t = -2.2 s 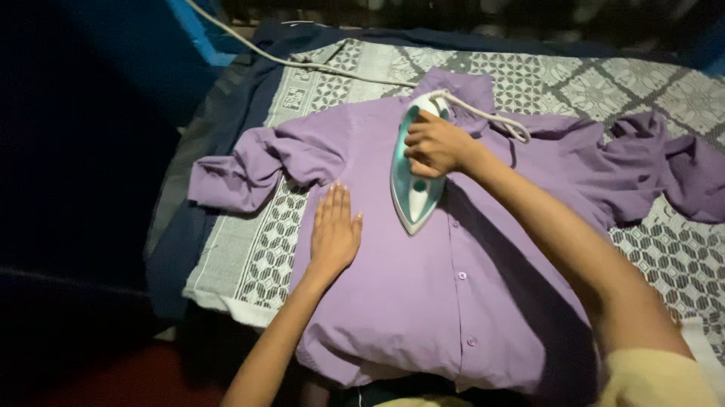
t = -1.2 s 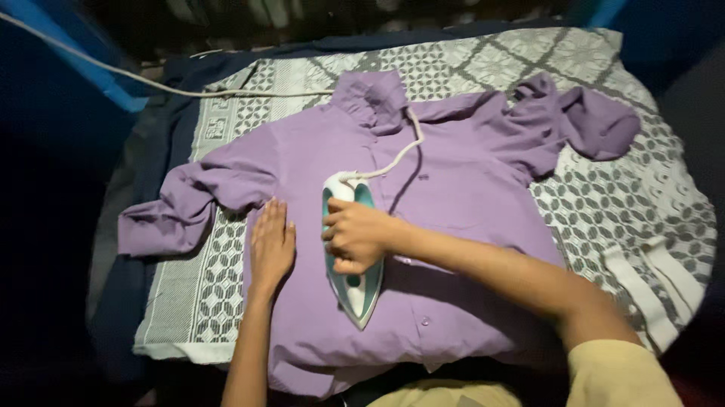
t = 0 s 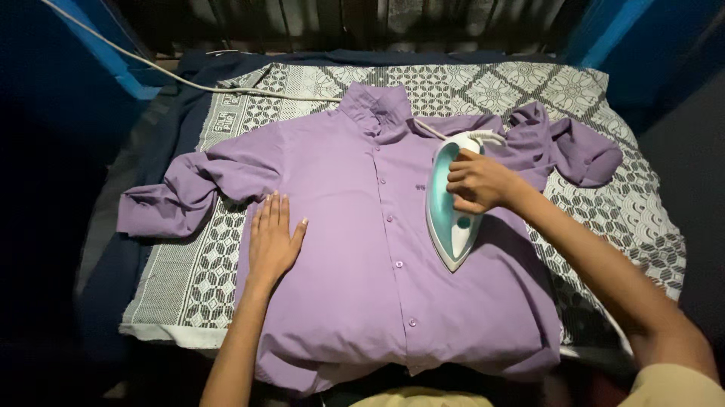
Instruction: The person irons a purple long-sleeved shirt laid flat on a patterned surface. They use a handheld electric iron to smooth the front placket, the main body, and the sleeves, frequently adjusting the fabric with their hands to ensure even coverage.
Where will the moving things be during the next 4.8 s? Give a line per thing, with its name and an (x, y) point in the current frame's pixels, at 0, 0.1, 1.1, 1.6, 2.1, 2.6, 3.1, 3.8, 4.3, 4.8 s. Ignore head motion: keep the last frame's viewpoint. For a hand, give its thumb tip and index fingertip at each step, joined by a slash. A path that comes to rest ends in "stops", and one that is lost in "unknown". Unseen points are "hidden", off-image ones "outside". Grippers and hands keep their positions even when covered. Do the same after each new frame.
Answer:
teal and white electric iron: (455, 200) (454, 203) (474, 204) (477, 63) (480, 49) (488, 60) stops
left hand: (304, 223)/(282, 196) (305, 223)/(284, 195) (308, 221)/(290, 193) (309, 222)/(290, 194) (310, 219)/(291, 193) (265, 208)/(237, 196) (256, 203)/(260, 205) (244, 134)/(241, 133) (224, 244)/(231, 248) (275, 298)/(265, 277)
right hand: (454, 204)/(459, 193) (453, 206)/(460, 195) (470, 223)/(480, 211) (510, 36)/(499, 53) (526, 26)/(512, 48) (555, 98)/(564, 105) (514, 187)/(519, 205) (503, 112)/(512, 116) (550, 224)/(567, 239) (586, 287)/(573, 294)

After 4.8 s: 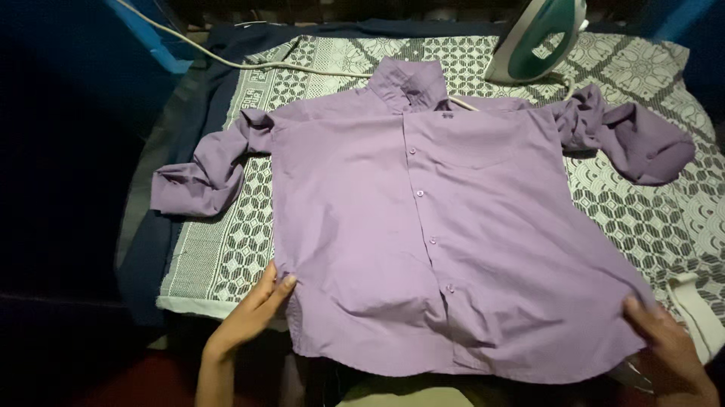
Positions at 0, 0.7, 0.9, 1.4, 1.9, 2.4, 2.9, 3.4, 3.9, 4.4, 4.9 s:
purple long-sleeved shirt: (426, 220) (428, 222) (427, 222) (434, 215) (428, 211) (433, 220) (431, 225) (430, 230) (428, 225) (438, 231) (438, 230)
left hand: (293, 281)/(284, 258) (281, 322)/(279, 300) (247, 211)/(249, 221) (282, 148)/(279, 148) (389, 275)/(375, 221) (303, 286)/(269, 264) (290, 322)/(279, 307) (287, 331)/(267, 308) (498, 370)/(507, 305) (410, 316)/(399, 289) (385, 368)/(381, 336)
right hand: (630, 297)/(612, 301) (628, 330)/(634, 328) (617, 224)/(627, 222) (541, 136)/(559, 136) (443, 262)/(442, 213) (587, 276)/(628, 268) (622, 309)/(641, 305) (596, 287)/(609, 257) (482, 178)/(474, 153) (467, 251)/(460, 229) (450, 370)/(428, 348)

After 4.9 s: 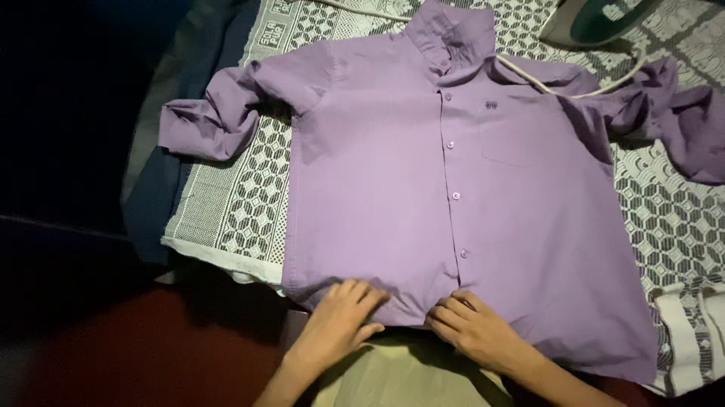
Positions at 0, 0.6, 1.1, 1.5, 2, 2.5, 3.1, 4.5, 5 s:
teal and white electric iron: (600, 16) (600, 16) outside outside (383, 133) (385, 117) (385, 114) (345, 154) (319, 158)
purple long-sleeved shirt: (455, 198) (454, 178) (454, 178) (454, 178) (454, 178) (447, 168) (447, 170) (448, 178) (448, 178)
left hand: (383, 330)/(383, 298) (383, 218)/(376, 178) (392, 220)/(381, 177) (382, 225)/(373, 183) (271, 109)/(262, 104) (306, 99)/(288, 104) (306, 97)/(285, 103) (291, 86)/(282, 98) (285, 83)/(285, 86)
right hand: (447, 340)/(428, 316) (681, 23)/outside outside outside (441, 126)/(395, 134) (435, 129)/(394, 131) (426, 152)/(400, 122) (359, 146)/(366, 139) (335, 149)/(348, 142)

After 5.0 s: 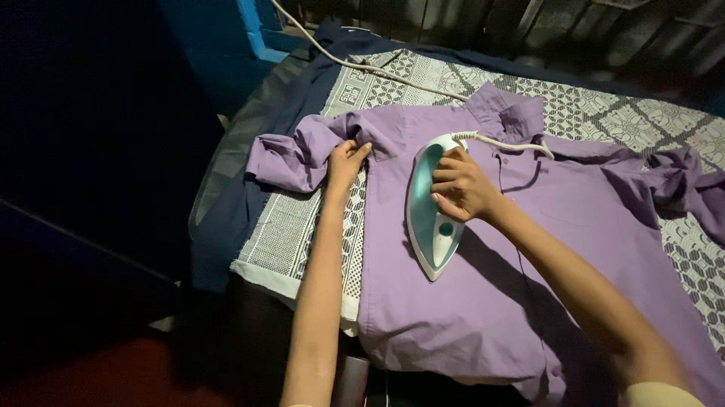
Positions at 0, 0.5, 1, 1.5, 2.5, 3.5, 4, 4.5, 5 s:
teal and white electric iron: (437, 205) (423, 206) (409, 202) (405, 200) (413, 204) (488, 208) (496, 212) (484, 207) (604, 216)
left hand: (370, 146)/(367, 149) (364, 142)/(361, 140) (351, 137)/(356, 136) (348, 135)/(355, 133) (348, 138)/(355, 136) (383, 152)/(388, 150) (393, 167)/(397, 165) (390, 164)/(395, 167) (421, 189)/(424, 180)
right hand: (435, 202)/(444, 197) (421, 201)/(431, 197) (407, 201)/(415, 196) (399, 194)/(407, 194) (401, 207)/(414, 200) (479, 209)/(480, 201) (496, 217)/(502, 206) (483, 213)/(492, 203) (609, 227)/(613, 215)

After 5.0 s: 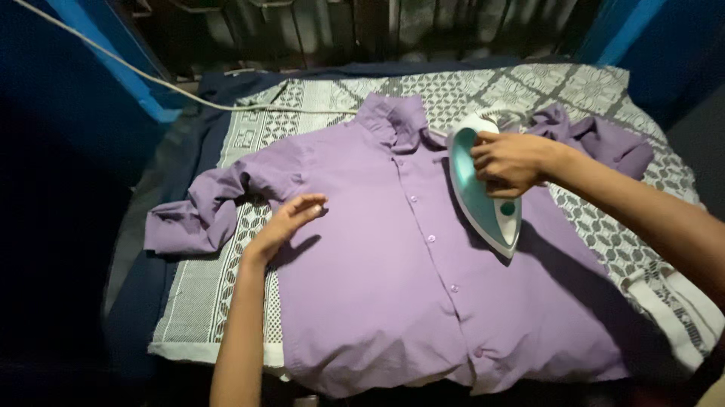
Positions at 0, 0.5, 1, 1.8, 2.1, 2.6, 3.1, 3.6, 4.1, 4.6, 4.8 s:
teal and white electric iron: (485, 187) (466, 208) (452, 199) (445, 197) (450, 185) (485, 188) (507, 194) (521, 187) (524, 171) stops
left hand: (317, 212)/(322, 201) (391, 224)/(371, 198) stops
right hand: (491, 195)/(492, 183) (470, 217)/(478, 201) (447, 180)/(462, 145) (446, 179)/(451, 139) (451, 167)/(456, 128) (488, 167)/(494, 128) (514, 177)/(518, 139) (523, 174)/(525, 133) (523, 159)/(522, 120) (526, 161)/(526, 123) (519, 158)/(519, 120)

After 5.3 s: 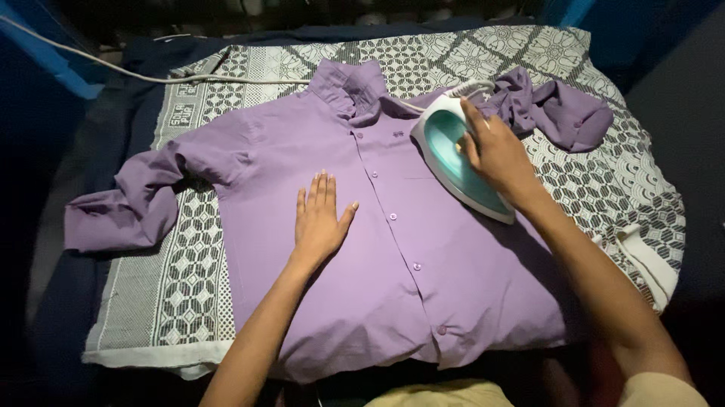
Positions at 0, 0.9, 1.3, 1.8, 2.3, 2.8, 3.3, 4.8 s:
teal and white electric iron: (462, 158) (444, 167) (436, 39) (440, 12) (443, 26) stops
purple long-sleeved shirt: (394, 222) (394, 222) (394, 222) (394, 222) (394, 222) (399, 225) (379, 179) (386, 192)
left hand: (355, 206)/(328, 177) (355, 204)/(329, 174) (353, 203)/(326, 173) (352, 199)/(326, 168) (229, 207)/(187, 199) (217, 173)/(220, 177) (187, 103)/(194, 106) (296, 358)/(309, 340)
right hand: (462, 138)/(463, 97) (478, 151)/(446, 147) (478, 33)/(471, 4) (467, 26)/(481, 6) (500, 110)/(519, 124) (494, 98)/(493, 112) (483, 35)/(475, 44) (444, 355)/(415, 341)

